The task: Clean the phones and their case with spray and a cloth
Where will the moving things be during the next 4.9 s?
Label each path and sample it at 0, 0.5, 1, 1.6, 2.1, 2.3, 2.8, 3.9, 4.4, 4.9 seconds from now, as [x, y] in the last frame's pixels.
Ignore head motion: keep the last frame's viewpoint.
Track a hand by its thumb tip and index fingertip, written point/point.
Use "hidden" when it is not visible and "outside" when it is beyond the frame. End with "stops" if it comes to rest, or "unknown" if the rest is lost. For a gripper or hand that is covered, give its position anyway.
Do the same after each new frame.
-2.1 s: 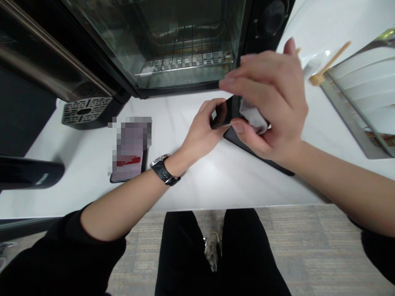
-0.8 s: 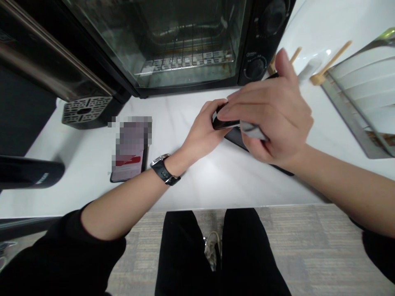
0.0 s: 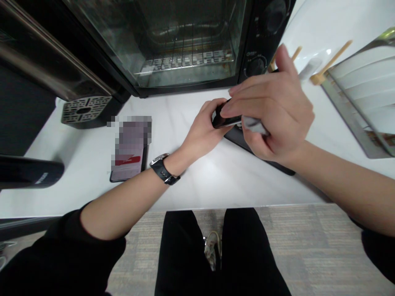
black smartphone: [228, 118] [237, 104] [231, 113] [236, 104] [237, 103] [237, 103] [231, 111] [230, 113] [231, 112] [219, 115]
gray cleaning cloth: [254, 126] [265, 96] [255, 119] [263, 101] [266, 95] [266, 96] [259, 117] [258, 119] [260, 116] [249, 134]
right hand: [248, 126]/[224, 114] [238, 123]/[238, 54] [243, 127]/[224, 99] [243, 119]/[230, 85] [239, 116]/[233, 68] [245, 111]/[233, 73] [250, 118]/[226, 98] [249, 122]/[225, 106] [242, 119]/[227, 103] [248, 119]/[223, 118]

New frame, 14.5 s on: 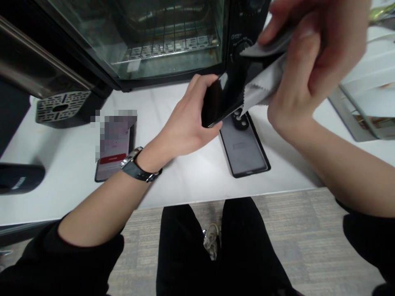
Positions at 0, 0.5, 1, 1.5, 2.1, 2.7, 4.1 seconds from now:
black smartphone: [233, 86] [208, 93] [226, 88] [239, 84] [243, 85] [266, 132] [279, 121]
gray cleaning cloth: [267, 76] [218, 117] [226, 72] [210, 92] [216, 96] [244, 132] [232, 144]
left hand: [225, 124]/[222, 88] [211, 111]/[196, 68] [214, 118]/[201, 68] [212, 126]/[212, 74] [213, 128]/[213, 71] [232, 150]/[252, 107] [228, 143]/[259, 100]
right hand: [306, 13]/[247, 28] [210, 86]/[207, 45] [224, 103]/[215, 86] [212, 127]/[200, 100] [222, 133]/[204, 102] [248, 160]/[232, 127] [220, 161]/[222, 126]

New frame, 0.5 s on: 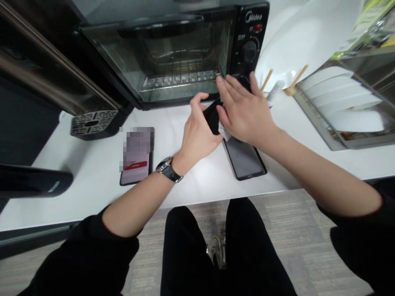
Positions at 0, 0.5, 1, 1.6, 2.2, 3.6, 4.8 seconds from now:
black smartphone: [217, 113] [231, 111] [241, 108] [244, 109] [263, 143] [272, 136] [249, 127]
gray cleaning cloth: [225, 132] [232, 101] [219, 114] [225, 117] [247, 144] [237, 153] [255, 135]
left hand: [218, 126]/[210, 97] [221, 132]/[213, 97] [220, 139]/[221, 102] [221, 140]/[223, 100] [237, 158]/[251, 125] [233, 152]/[256, 121] [229, 146]/[243, 103]
right hand: [219, 109]/[218, 82] [231, 122]/[223, 109] [221, 139]/[212, 119] [229, 144]/[215, 121] [250, 166]/[238, 139] [229, 165]/[230, 139] [240, 154]/[247, 123]

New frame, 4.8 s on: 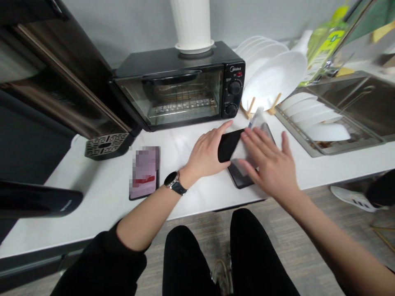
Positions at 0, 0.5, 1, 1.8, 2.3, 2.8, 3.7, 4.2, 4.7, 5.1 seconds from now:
black smartphone: [241, 142] [250, 137] [241, 138] [239, 138] [243, 139] [240, 138] [240, 139] [243, 140] [220, 105] [224, 148]
gray cleaning cloth: [246, 148] [238, 143] [250, 141] [248, 140] [256, 135] [254, 134] [252, 137] [236, 143] [264, 177] [279, 179]
left hand: [226, 159]/[233, 124] [227, 153]/[232, 124] [230, 158]/[232, 125] [231, 155]/[230, 122] [229, 157]/[231, 123] [230, 155]/[229, 122] [230, 156]/[230, 122] [228, 153]/[229, 123] [216, 133]/[210, 104] [217, 163]/[219, 140]
right hand: [235, 165]/[238, 139] [234, 164]/[227, 146] [244, 156]/[240, 133] [249, 154]/[240, 135] [258, 149]/[246, 129] [256, 150]/[243, 126] [254, 154]/[246, 128] [239, 158]/[226, 134] [267, 172]/[252, 167] [280, 174]/[268, 178]

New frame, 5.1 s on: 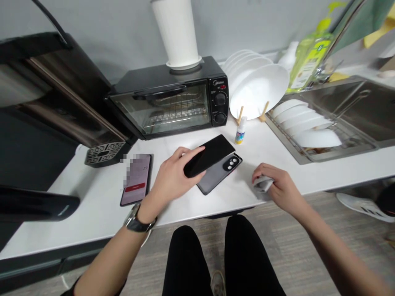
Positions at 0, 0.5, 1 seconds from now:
black smartphone: [209, 155] [214, 172] [219, 171]
gray cleaning cloth: [263, 186] [245, 168] [266, 155]
dark phone case: [219, 173] [231, 158] hidden
left hand: [202, 170]/[204, 148] [209, 186]/[210, 167] [214, 189]/[215, 166]
right hand: [264, 181]/[252, 185] [245, 167]/[236, 160] [263, 152]/[251, 152]

